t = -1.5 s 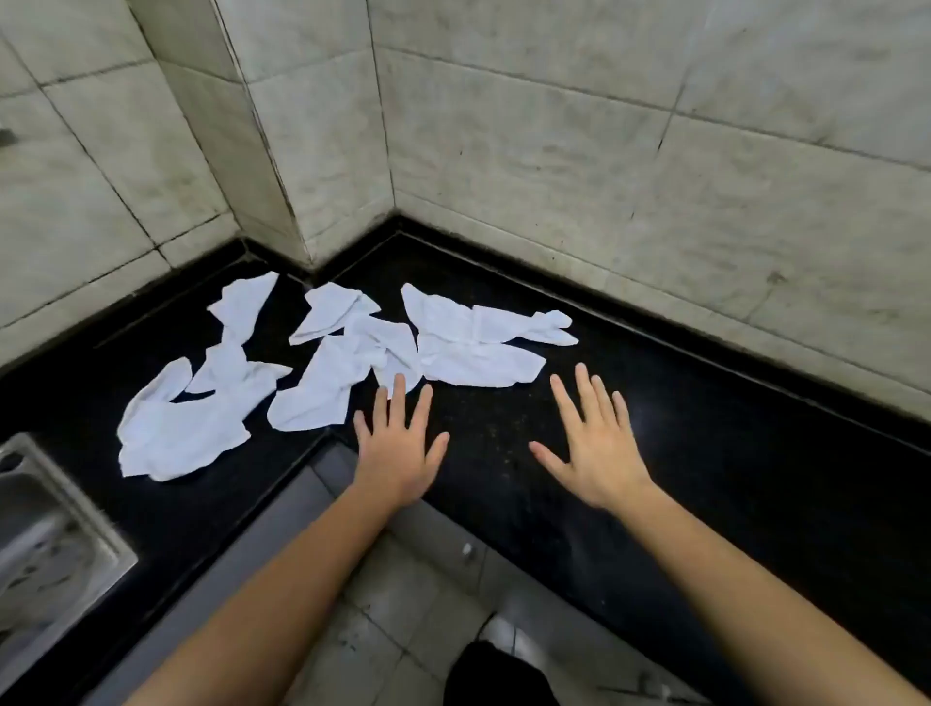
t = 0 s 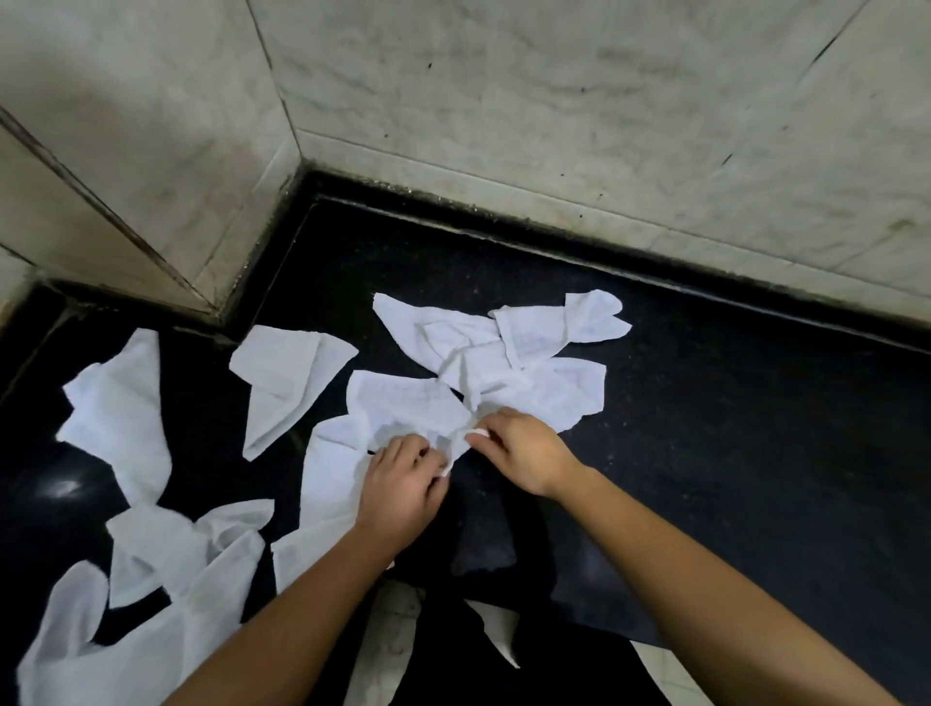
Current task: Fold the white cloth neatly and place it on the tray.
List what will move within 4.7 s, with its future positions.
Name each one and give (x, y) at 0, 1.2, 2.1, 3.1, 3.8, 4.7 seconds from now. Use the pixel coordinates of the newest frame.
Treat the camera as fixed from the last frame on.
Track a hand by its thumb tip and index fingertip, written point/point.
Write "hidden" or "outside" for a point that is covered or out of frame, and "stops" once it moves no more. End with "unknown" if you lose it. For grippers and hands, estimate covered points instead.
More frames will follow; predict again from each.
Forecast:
white square cloth: (412, 412) (859, 436) (671, 526) (671, 473) (660, 489) (686, 495)
left hand: (440, 474)/(434, 470) (736, 363)/(743, 357) (590, 580)/(575, 569) (597, 434)/(586, 421) (631, 491)/(619, 443) (671, 514)/(654, 456)
right hand: (470, 436)/(486, 447) outside (737, 617)/(722, 594) (737, 458)/(743, 438) (670, 494)/(682, 453) (728, 510)/(730, 508)

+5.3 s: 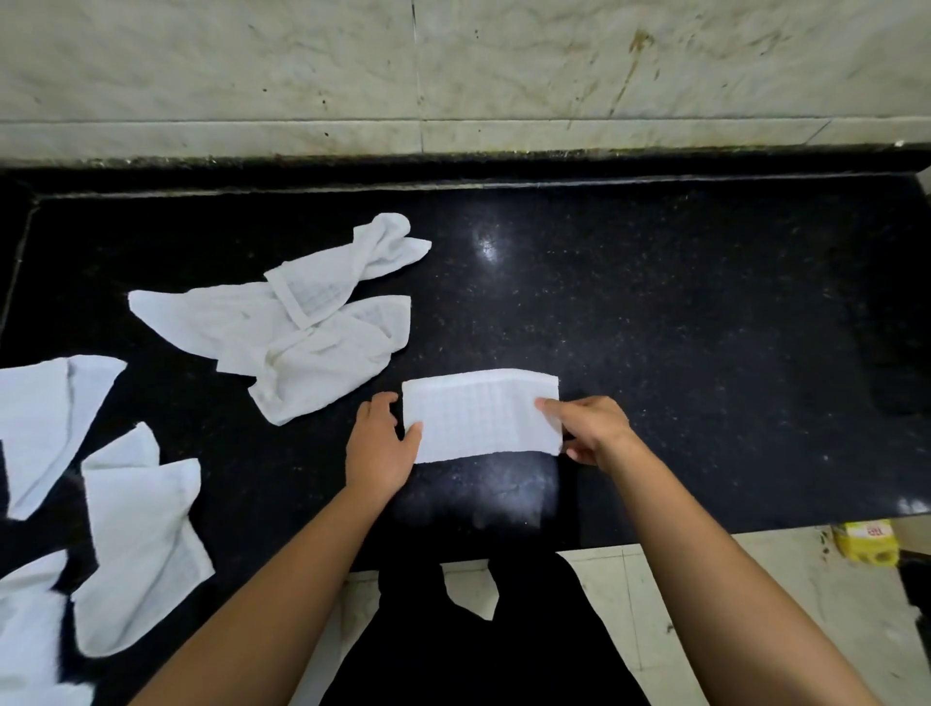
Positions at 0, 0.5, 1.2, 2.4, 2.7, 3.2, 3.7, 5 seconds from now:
white square cloth: (482, 415) (487, 418) (434, 417) (436, 440) (421, 445) (453, 447) (704, 500) outside
left hand: (416, 422)/(393, 396) (418, 421)/(394, 395) (364, 418)/(368, 404) (406, 443)/(383, 413) (395, 457)/(362, 401) (437, 442)/(438, 436) (674, 439)/(683, 435) outside
right hand: (538, 403)/(550, 423) (550, 408)/(555, 414) (435, 419)/(436, 419) (473, 436)/(476, 430) (461, 438)/(459, 434) (486, 466)/(489, 438) (772, 474)/(748, 457) outside

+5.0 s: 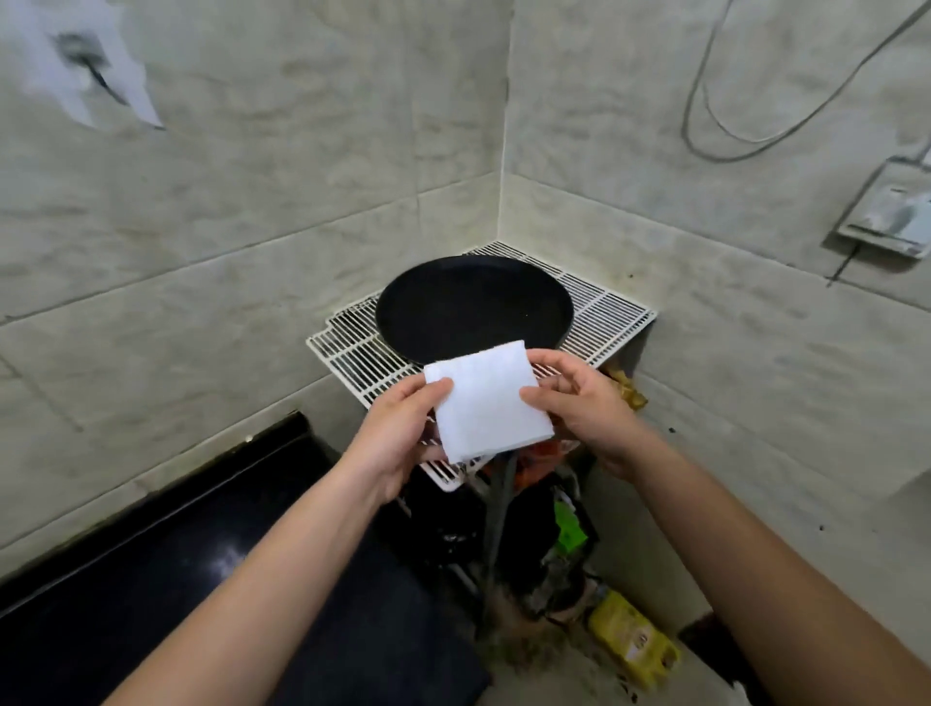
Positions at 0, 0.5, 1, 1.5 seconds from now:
white square cloth: (487, 402) (449, 306) (445, 313) (487, 281)
left hand: (447, 387)/(461, 383) (417, 331)/(388, 316) (420, 338)/(388, 323) (370, 348)/(314, 324)
right hand: (522, 397)/(520, 364) (470, 300)/(462, 286) (466, 310)/(457, 296) (405, 293)/(392, 255)

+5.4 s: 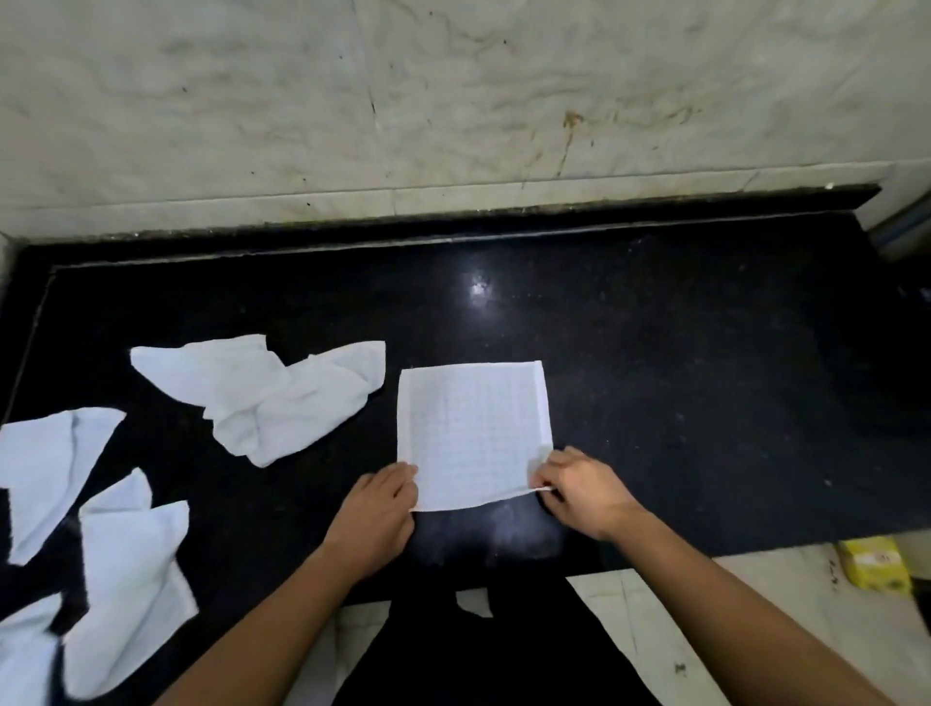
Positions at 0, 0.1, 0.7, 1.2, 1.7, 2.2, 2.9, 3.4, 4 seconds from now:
white square cloth: (474, 435) (472, 449) (469, 421) (469, 419) (464, 419) (473, 421) (458, 425) (488, 377) (450, 432)
left hand: (402, 521)/(406, 506) (400, 536)/(404, 523) (397, 401)/(391, 393) (403, 393)/(392, 380) (433, 421)/(419, 382) (435, 432)/(413, 397) (465, 388)/(484, 324) (475, 338)/(474, 330) (417, 509)/(429, 504)
right hand: (545, 493)/(539, 491) (547, 507)/(539, 504) (542, 399)/(537, 391) (543, 389)/(542, 373) (488, 424)/(499, 382) (529, 420)/(551, 409) (520, 417)/(514, 415) (537, 349)/(537, 319) (499, 490)/(484, 489)

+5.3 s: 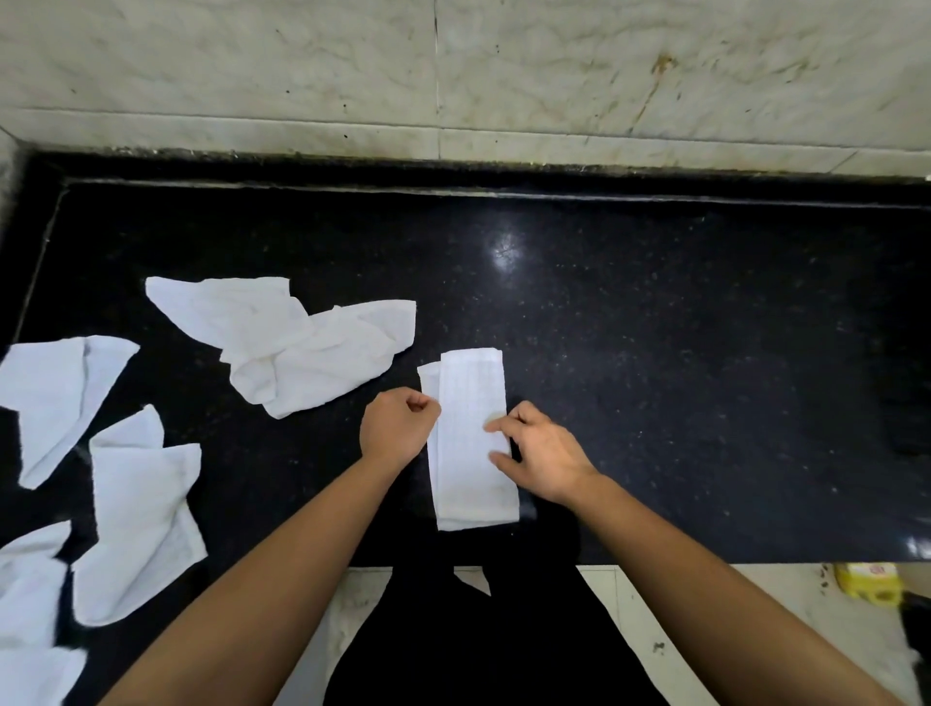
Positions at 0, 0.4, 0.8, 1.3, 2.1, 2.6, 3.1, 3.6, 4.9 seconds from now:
white square cloth: (470, 438) (471, 438) (466, 438) (465, 439) (456, 443) (455, 443) (454, 414) (445, 398) (456, 406)
left hand: (433, 405)/(434, 413) (444, 405)/(439, 405) (439, 374)/(435, 383) (432, 377)/(431, 380) (464, 515)/(449, 501) (457, 531)/(442, 518) (440, 442)/(428, 433) (414, 382)/(407, 387) (429, 378)/(428, 391)
right hand: (493, 451)/(488, 421) (491, 454)/(483, 425) (482, 463)/(480, 459) (462, 518)/(470, 519) (515, 530)/(498, 508) (505, 499)/(490, 482) (489, 436)/(479, 421) (474, 339)/(478, 334) (478, 383)/(490, 403)

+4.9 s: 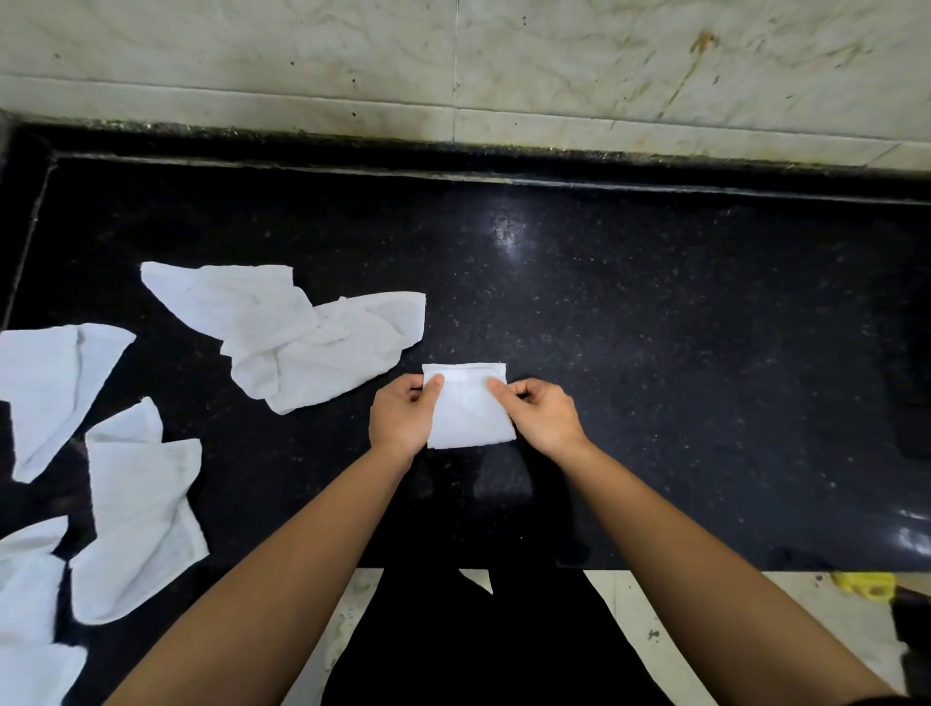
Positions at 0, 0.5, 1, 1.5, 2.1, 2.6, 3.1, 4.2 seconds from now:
white square cloth: (467, 405) (470, 401) (466, 406) (459, 435) (583, 443) (922, 567) outside outside
left hand: (439, 374)/(438, 388) (429, 379)/(417, 369) (446, 428)/(430, 383) (419, 424)/(402, 390) (575, 426)/(582, 417) (904, 554)/(919, 528) outside outside
right hand: (491, 382)/(502, 402) (513, 379)/(520, 370) (482, 411)/(508, 364) (490, 426)/(494, 424) (649, 441)/(629, 426) outside outside outside

